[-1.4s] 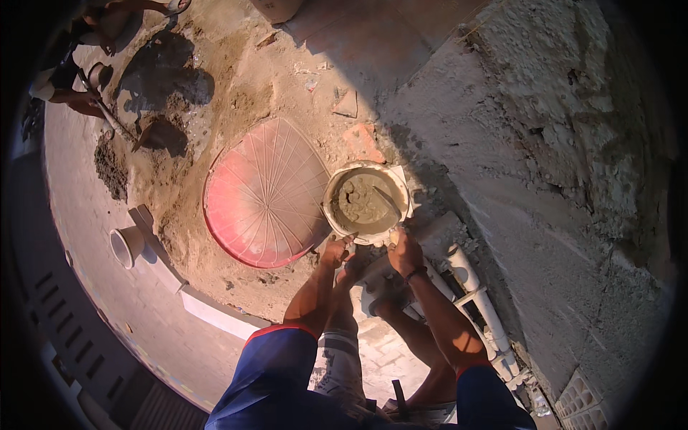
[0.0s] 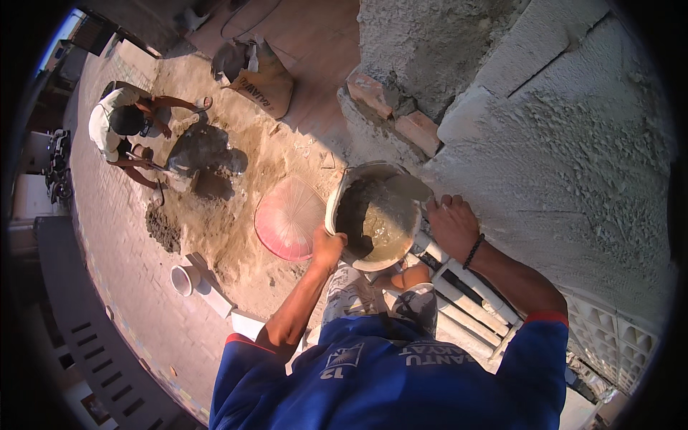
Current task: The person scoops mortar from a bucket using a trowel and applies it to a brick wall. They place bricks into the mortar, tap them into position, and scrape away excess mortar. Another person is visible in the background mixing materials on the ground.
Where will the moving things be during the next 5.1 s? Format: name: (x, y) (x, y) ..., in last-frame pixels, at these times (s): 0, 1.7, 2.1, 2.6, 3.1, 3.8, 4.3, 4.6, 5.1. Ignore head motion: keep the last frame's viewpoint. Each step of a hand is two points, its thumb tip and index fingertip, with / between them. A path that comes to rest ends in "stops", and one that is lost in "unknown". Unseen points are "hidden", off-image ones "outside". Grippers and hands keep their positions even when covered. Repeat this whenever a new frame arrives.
white mortar bucket: (374, 216) (337, 153) (344, 157) (353, 159) (345, 165) (343, 167) (340, 163) (350, 167) (356, 177)
wooden-handled trowel: (418, 192) (397, 123) (407, 119) (433, 143) (402, 147) (395, 126) (387, 136) (397, 154) (370, 198)
left hand: (344, 236)/(346, 223) (303, 176)/(306, 165) (309, 178)/(314, 167) (319, 180)/(324, 167) (312, 184)/(317, 172) (309, 187)/(312, 176) (308, 182)/(310, 173) (314, 183)/(320, 170) (322, 189)/(331, 170)
right hand: (438, 222)/(437, 210) (411, 117)/(417, 121) (422, 121)/(432, 132) (450, 147)/(452, 165) (416, 162)/(425, 162) (403, 133)/(404, 153) (406, 155)/(412, 154) (406, 179)/(409, 172) (385, 217)/(382, 202)

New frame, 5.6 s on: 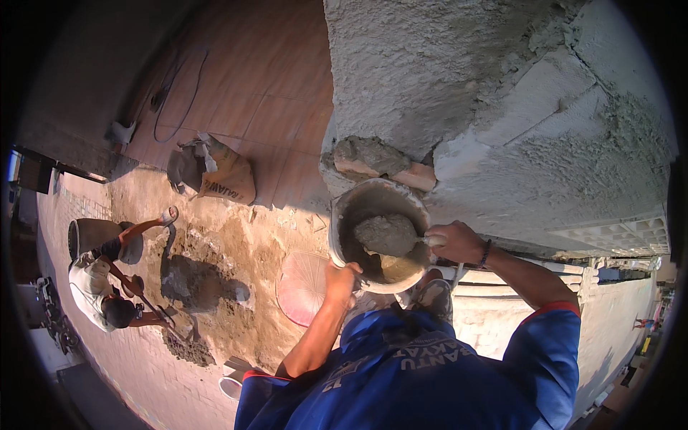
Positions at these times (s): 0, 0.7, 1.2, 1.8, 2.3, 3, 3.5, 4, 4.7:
white mortar bucket: (380, 236) (390, 235) (401, 237) (395, 236) (386, 236) (365, 238) stops
wooden-handled trowel: (402, 236) (436, 190) (446, 200) (438, 193) (404, 183) (399, 183) (393, 163) (417, 171) (400, 161)
left hand: (356, 266)/(355, 257) (365, 264)/(363, 252) (376, 264)/(375, 250) (372, 266)/(369, 250) (365, 266)/(360, 250) (348, 270)/(344, 257) stops
right hand: (434, 252)/(428, 235) (461, 203)/(462, 201) (472, 214)/(473, 207) (460, 208)/(461, 207) (422, 190)/(423, 193) (425, 210)/(424, 191) (428, 193)/(420, 168) (449, 201)/(445, 182) (435, 185)/(427, 171)

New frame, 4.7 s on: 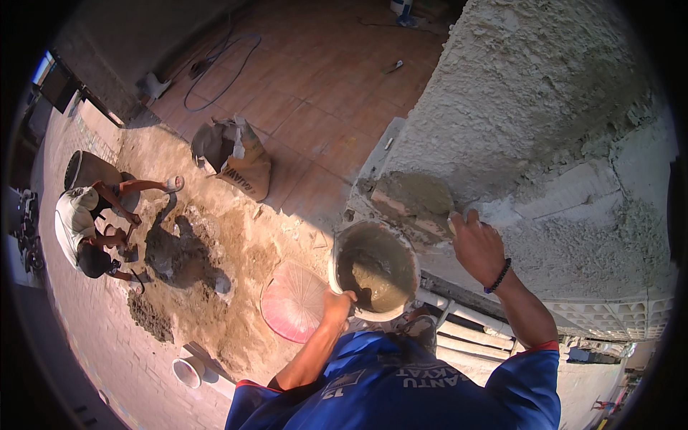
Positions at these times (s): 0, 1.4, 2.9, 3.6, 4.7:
white mortar bucket: (374, 270) (366, 255) (414, 291) (370, 269) (395, 270)
wooden-handled trowel: (439, 207) (399, 245) (428, 303) (422, 243) (459, 241)
left hand: (353, 296)/(351, 283) (344, 284)/(340, 270) (397, 304)/(391, 279) (347, 296)/(345, 282) (368, 294)/(369, 279)
right hand: (463, 237)/(459, 223) (432, 267)/(429, 255) (448, 316)/(445, 302) (446, 261)/(446, 249) (476, 255)/(475, 257)

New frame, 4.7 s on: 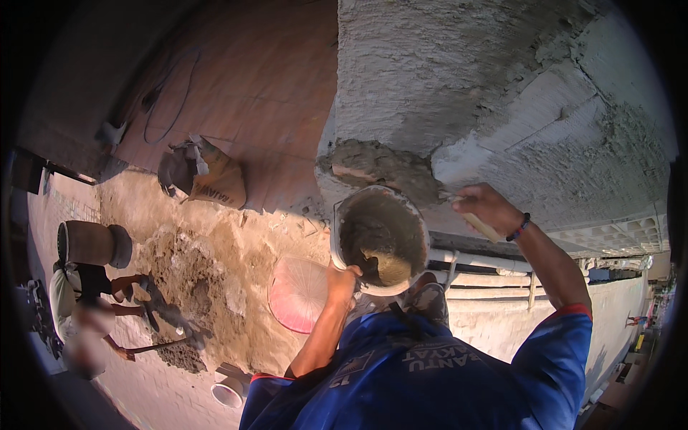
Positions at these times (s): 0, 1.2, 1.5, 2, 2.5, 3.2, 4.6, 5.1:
white mortar bucket: (380, 240) (372, 246) (364, 248) (368, 253) (353, 261) (349, 272) (359, 266) (344, 274)
wooden-handled trowel: (434, 193) (386, 169) (410, 177) (392, 227) (410, 203) (390, 251) (391, 265) (406, 255)
left hand: (358, 271)/(355, 255) (353, 279)/(349, 265) (347, 279)/(342, 263) (350, 282)/(346, 268) (337, 291)/(333, 279) (336, 299)/(331, 290) (344, 298)/(329, 277) (334, 302)/(324, 288)
right hand: (455, 204)/(456, 206) (398, 167)/(404, 175) (423, 176)/(428, 187) (419, 242)/(418, 231) (433, 222)/(434, 208) (431, 259)/(423, 241) (412, 269)/(402, 256) (443, 256)/(432, 241)

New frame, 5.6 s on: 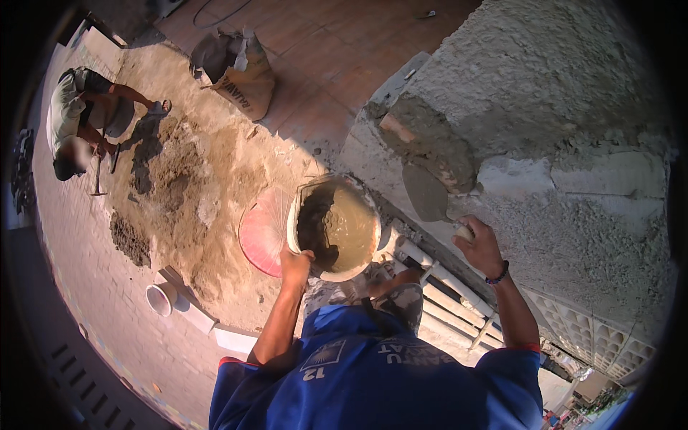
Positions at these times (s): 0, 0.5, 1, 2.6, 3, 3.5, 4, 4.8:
white mortar bucket: (334, 228) (336, 230) (334, 237) (333, 240) (331, 244) (334, 240) (340, 238) (344, 232)
wooden-handled trowel: (434, 205) (441, 199) (399, 242) (411, 226) (434, 203) (413, 173) (445, 192) (463, 196)
left hand: (309, 253)/(307, 237) (312, 255)/(309, 239) (311, 261)/(308, 243) (310, 263)/(306, 247) (309, 268)/(304, 252) (311, 263)/(306, 247) (315, 260)/(313, 245) (318, 254)/(318, 241)
right hand: (457, 239)/(462, 222) (454, 231)/(461, 213) (440, 260)/(435, 245) (443, 250)/(441, 231) (453, 237)/(454, 221) (426, 205)/(432, 190) (466, 232)/(473, 213) (484, 225)/(483, 214)

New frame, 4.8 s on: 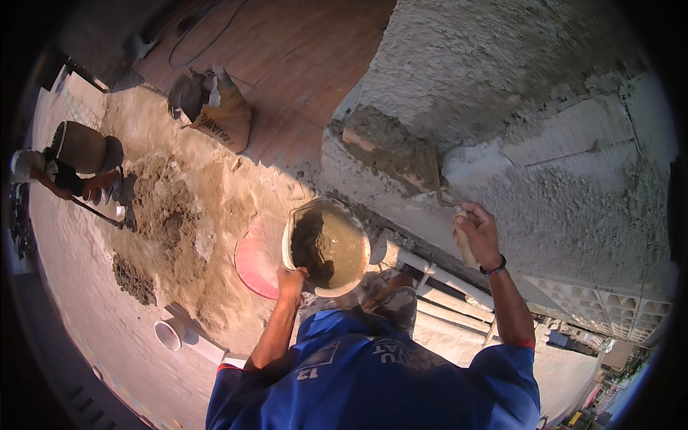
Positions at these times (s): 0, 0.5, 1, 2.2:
white mortar bucket: (327, 247) (329, 242) (348, 237) (395, 271)
wooden-handled trowel: (442, 196) (393, 221) (350, 247) (408, 283)
left hand: (305, 272)/(304, 259) (304, 264)/(303, 252) (316, 255)/(318, 249) (372, 279)/(371, 276)
right hand: (458, 219)/(456, 208) (427, 260)/(433, 242) (390, 276)/(395, 271) (400, 394)/(397, 393)

